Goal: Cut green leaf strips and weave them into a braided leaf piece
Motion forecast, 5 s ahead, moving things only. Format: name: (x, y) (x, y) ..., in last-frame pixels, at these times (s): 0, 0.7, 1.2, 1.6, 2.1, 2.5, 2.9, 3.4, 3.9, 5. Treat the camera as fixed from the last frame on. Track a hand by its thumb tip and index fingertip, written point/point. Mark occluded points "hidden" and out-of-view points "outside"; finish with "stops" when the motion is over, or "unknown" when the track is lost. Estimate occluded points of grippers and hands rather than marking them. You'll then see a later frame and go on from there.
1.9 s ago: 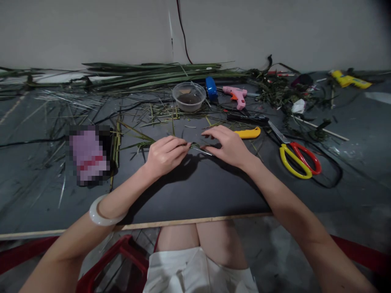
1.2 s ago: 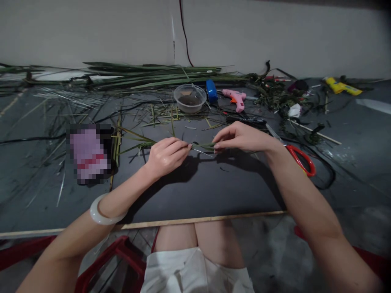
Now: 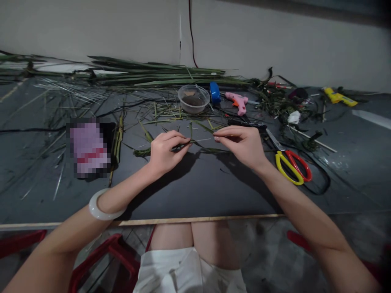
braided green leaf piece: (181, 146) (178, 144) (178, 144) (177, 144) (178, 144) (182, 146) (185, 152) (187, 154) (188, 154) (196, 151)
left hand: (190, 143)/(189, 143) (190, 141)/(189, 140) (187, 140)/(186, 140) (186, 141)/(186, 140) (190, 142)/(189, 141) (194, 146)/(192, 145) (198, 152)/(197, 151) (198, 154)/(199, 154) (198, 153)/(199, 153) (195, 151)/(193, 154)
right hand: (216, 138)/(213, 137) (214, 140)/(210, 141) (215, 136)/(216, 132) (217, 137)/(213, 136) (213, 140)/(210, 140) (202, 149)/(203, 144) (203, 154)/(199, 143) (201, 156)/(204, 150) (204, 152)/(203, 146) (227, 135)/(222, 141)

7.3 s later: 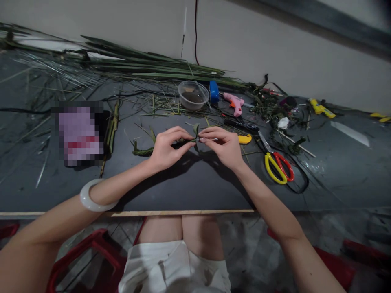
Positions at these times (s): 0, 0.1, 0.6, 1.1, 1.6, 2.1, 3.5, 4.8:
right hand: (200, 140)/(199, 139) (199, 140)/(200, 138) (201, 136)/(202, 137) (206, 134)/(205, 136) (203, 138)/(204, 140) (196, 143)/(196, 145) (199, 146)/(193, 146) (193, 146)/(193, 145)

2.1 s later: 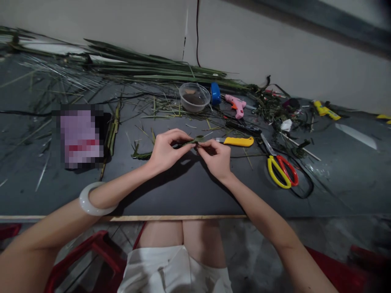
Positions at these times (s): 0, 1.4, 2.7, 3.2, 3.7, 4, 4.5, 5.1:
left hand: (194, 145)/(193, 142) (196, 142)/(193, 141) (194, 142)/(196, 141) (196, 146)/(196, 147) (198, 150)/(196, 150) (196, 149)/(194, 150) (192, 149)/(193, 149) (193, 145)/(192, 145)

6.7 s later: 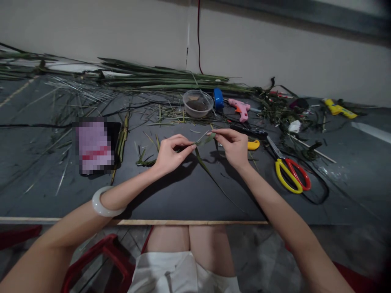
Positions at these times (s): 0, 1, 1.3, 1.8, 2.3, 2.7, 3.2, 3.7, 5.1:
braided green leaf piece: (183, 147) (183, 149) (184, 149) (187, 151) (187, 151) (187, 150) (186, 149) (185, 150) (201, 156)
left hand: (197, 146)/(196, 148) (197, 147)/(196, 148) (197, 148)/(196, 149) (200, 152)/(198, 153) (201, 151)/(199, 152) (200, 151)/(199, 151) (199, 149)/(197, 150) (198, 149)/(197, 151) (200, 158)/(204, 158)
right hand: (214, 134)/(211, 132) (199, 153)/(199, 147) (204, 146)/(207, 136) (214, 139)/(217, 137) (210, 147)/(204, 142) (202, 153)/(202, 140) (198, 165)/(198, 162) (194, 164)/(200, 164) (208, 156)/(199, 155)

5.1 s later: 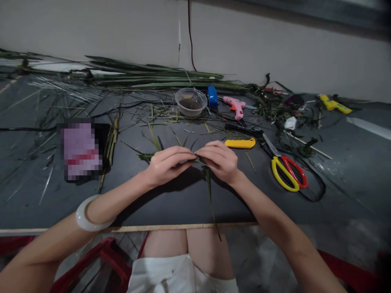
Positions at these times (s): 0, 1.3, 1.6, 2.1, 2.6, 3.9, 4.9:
braided green leaf piece: (193, 158) (194, 159) (193, 158) (193, 158) (193, 156) (181, 158) (183, 156)
right hand: (201, 157)/(191, 156) (202, 162)/(198, 161) (203, 164)/(195, 161) (201, 166)/(194, 163) (198, 161)/(196, 159) (213, 152)/(215, 152) (202, 156)/(203, 153)

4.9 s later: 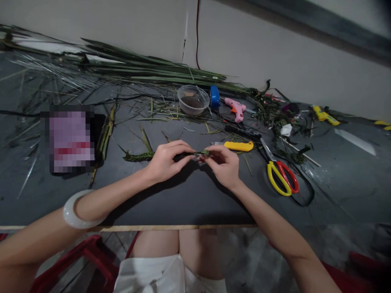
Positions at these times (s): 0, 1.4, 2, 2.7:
right hand: (203, 157)/(204, 153) (201, 156)/(200, 162) (197, 160)/(192, 162) (196, 161)/(190, 158)

